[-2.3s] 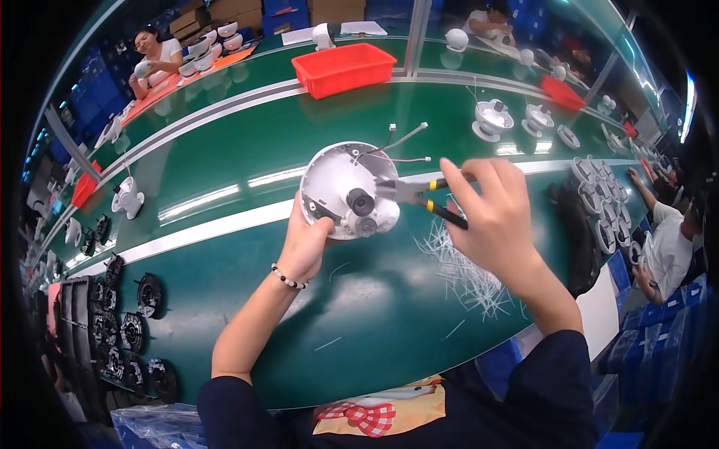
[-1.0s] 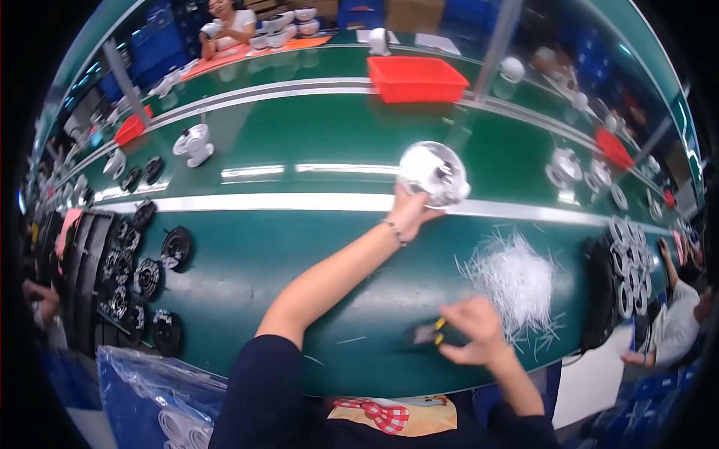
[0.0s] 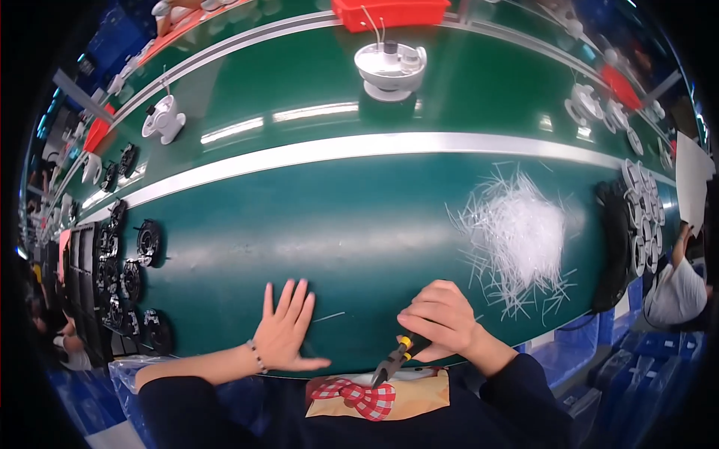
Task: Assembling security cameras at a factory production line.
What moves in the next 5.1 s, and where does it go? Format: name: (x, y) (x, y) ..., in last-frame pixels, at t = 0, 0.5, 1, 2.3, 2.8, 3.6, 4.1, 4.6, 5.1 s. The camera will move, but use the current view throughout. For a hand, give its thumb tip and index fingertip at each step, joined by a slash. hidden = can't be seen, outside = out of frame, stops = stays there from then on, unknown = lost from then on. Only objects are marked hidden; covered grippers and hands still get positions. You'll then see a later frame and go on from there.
black and yellow cutting pliers: (401, 351) (413, 361) (360, 295) (412, 296) (397, 299) (330, 132) (340, 118) (357, 130) (361, 291)
white camera housing with wires: (164, 118) (164, 118) (164, 118) (164, 118) (215, 100) (228, 146) (223, 153) (229, 153) (279, 103)
left hand: (330, 358)/(308, 290) (469, 217)/(475, 180) (368, 212)/(418, 253) (231, 164)/(225, 151) (212, 99)/(208, 112) (246, 142)/(256, 128) (262, 147)/(266, 132) (277, 150)/(277, 134) (312, 108)/(327, 105)
right hand: (404, 337)/(402, 315) (416, 363)/(399, 325) (364, 293)/(328, 279) (399, 294)/(382, 294) (383, 304)/(383, 283) (366, 161)/(370, 110) (374, 142)/(378, 98) (385, 150)/(395, 129) (377, 296)/(376, 267)

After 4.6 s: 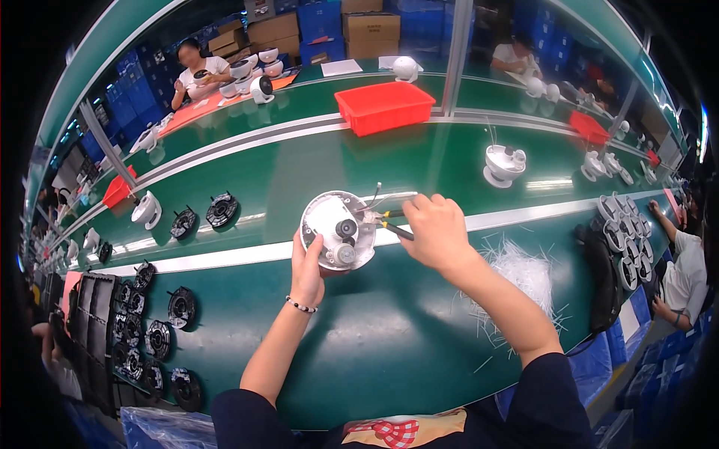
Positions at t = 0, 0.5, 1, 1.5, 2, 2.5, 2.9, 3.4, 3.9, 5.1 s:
black and yellow cutting pliers: (384, 219) (396, 351) (385, 352) (374, 359) (374, 357) (379, 353) (373, 357) (371, 357) (374, 352) (284, 324)
white camera housing with wires: (337, 230) (341, 198) (349, 185) stops
black round camera module: (221, 210) (221, 210) (221, 210) (253, 201) (246, 242) (199, 280) (195, 275) stops
black round camera module: (183, 223) (183, 223) (183, 223) (183, 223) (183, 223) (183, 223) (183, 223) (232, 240) (206, 313) (180, 347)
left hand: (318, 235)/(313, 222) (338, 200)/(349, 197) (312, 198)/(300, 192) (269, 213)/(261, 205) (264, 264)/(255, 253) (213, 297)/(202, 291) (231, 237)/(210, 215) (258, 253)/(248, 243) (242, 320)/(221, 313) outside/(280, 439)
right hand: (407, 234)/(415, 215) (410, 354)/(408, 329) (399, 359)/(399, 335) (392, 364)/(389, 341) (394, 362)/(391, 339) (399, 358)/(395, 334) (392, 363)/(390, 337) (390, 364)/(387, 337) (390, 361)/(390, 333) (333, 369)/(313, 352)

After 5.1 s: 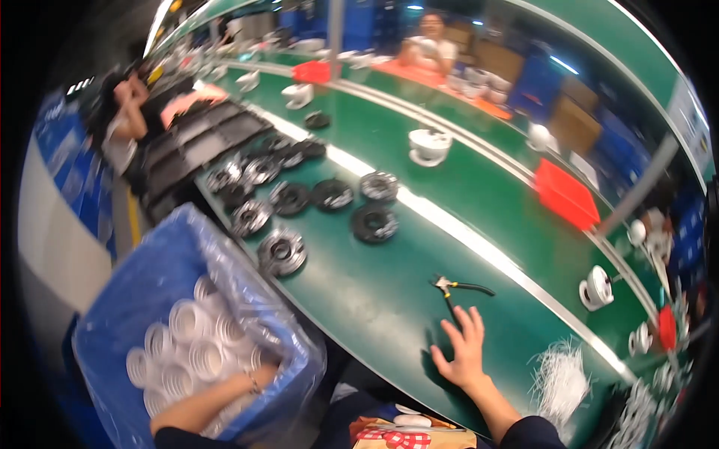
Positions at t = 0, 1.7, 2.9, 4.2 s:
left hand: (283, 372)/(289, 360) (605, 352)/(602, 351) (184, 322)/(185, 316) (539, 352)/(560, 298)
right hand: (441, 348)/(450, 323) (623, 376)/(614, 371) (479, 375)/outside (539, 412)/(568, 343)

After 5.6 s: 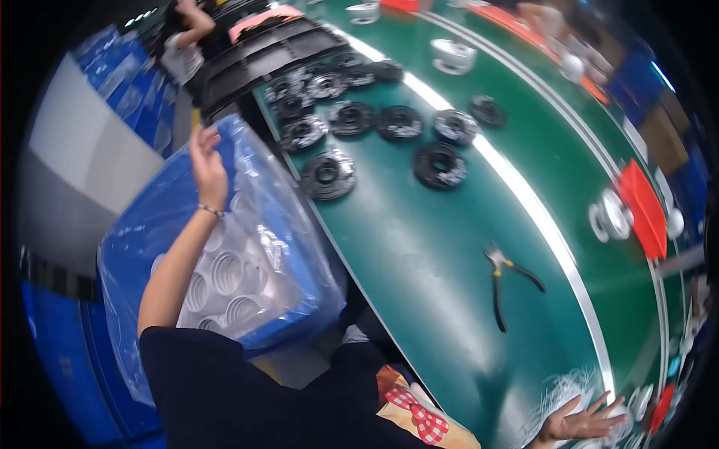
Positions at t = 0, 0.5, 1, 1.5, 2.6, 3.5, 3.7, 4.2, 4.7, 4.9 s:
black and yellow cutting pliers: (502, 267) (502, 267) (502, 267) (502, 267) (491, 252) (642, 347) (658, 320) (655, 309) (664, 343) (641, 344)
white camera housing with wires: (610, 216) (610, 216) (610, 216) (610, 216) (610, 216) (641, 281) (637, 300) (640, 320) (642, 269) (639, 255)
left hand: (221, 145)/(211, 119) (244, 256)/(243, 225) (212, 205)/(239, 176) (606, 421)/(589, 433) (599, 207)/(611, 198) (635, 285)/(637, 272) (629, 296)/(630, 285) (628, 310)/(630, 297) (630, 266)/(629, 267) (631, 255)/(624, 261)
right hand: (592, 402)/(617, 434) (569, 375)/(625, 367) (563, 382)/(595, 378) outside/(579, 443) (490, 325)/(518, 268) (640, 379)/(664, 352) (664, 351)/(681, 321) (668, 333)/(676, 311) (663, 369)/(683, 340) (644, 369)/(666, 341)

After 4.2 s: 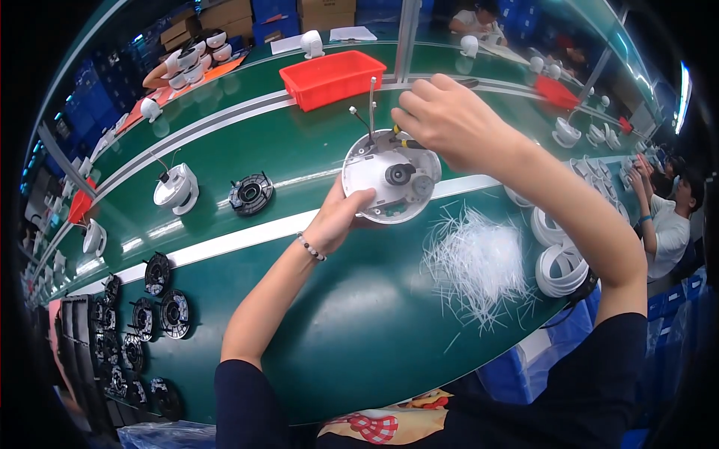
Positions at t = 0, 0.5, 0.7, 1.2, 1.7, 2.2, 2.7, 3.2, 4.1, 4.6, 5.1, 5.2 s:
black and yellow cutting pliers: (402, 137) (445, 136) (427, 171) (368, 244) (330, 257) (302, 160) (323, 175) (347, 348) (291, 298) stops
white camera housing with wires: (391, 176) (358, 136) (348, 130) (404, 130) stops
white camera housing with wires: (175, 187) (175, 187) (175, 187) (175, 187) (222, 173) (278, 193) (298, 195) (260, 150) (276, 137) stops
black round camera module: (250, 193) (250, 193) (250, 193) (254, 215) (192, 344) stops
stack of white plastic rings: hidden hidden hidden hidden hidden hidden hidden hidden outside outside (187, 381) (181, 351)
left hand: (374, 188)/(371, 170) (355, 144)/(360, 141) (351, 134)/(358, 141) (250, 207)/(251, 190) (202, 178)/(199, 181) (254, 214)/(237, 185) (279, 217)/(262, 186) (254, 151)/(248, 153) outside outside (243, 309)/(246, 271) (232, 286)/(237, 239)
right hand: (435, 130)/(409, 112) (478, 148)/(451, 112) (461, 180)/(436, 143) (401, 244)/(364, 220) (364, 252)/(326, 231) (340, 175)/(316, 137) (363, 186)/(345, 159) (383, 351)/(349, 328) (291, 288)/(263, 262) (312, 316)/(288, 299) (383, 370)/(379, 348) (413, 361)/(420, 333)

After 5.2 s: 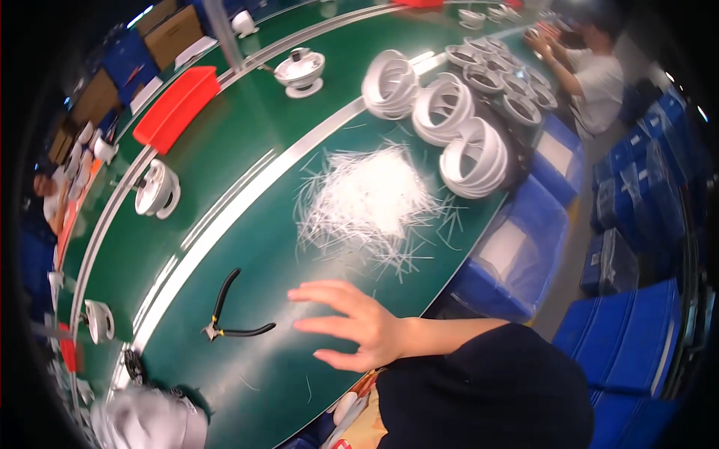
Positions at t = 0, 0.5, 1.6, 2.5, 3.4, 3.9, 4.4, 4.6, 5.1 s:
black and yellow cutting pliers: (218, 327) (218, 327) (218, 327) (218, 327) (218, 327) (218, 327) (227, 317) (168, 282) (124, 249)
white camera housing with wires: (98, 321) (98, 321) (98, 321) (98, 321) (98, 321) (98, 321) (146, 238) (149, 236) (155, 234)
stack of white plastic rings: (148, 420) (317, 114) (308, 149) (279, 165) stops
left hand: (147, 351)/(137, 308) (289, 122)/(300, 113) (295, 157)/(289, 162) (213, 230)/(183, 228) (284, 319)/(229, 292) (150, 299)/(133, 280) (122, 251)/(120, 249) (116, 245)/(116, 247) (115, 235)/(121, 241)
right hand: (324, 352)/(301, 326) (424, 299)/(430, 273) outside unknown

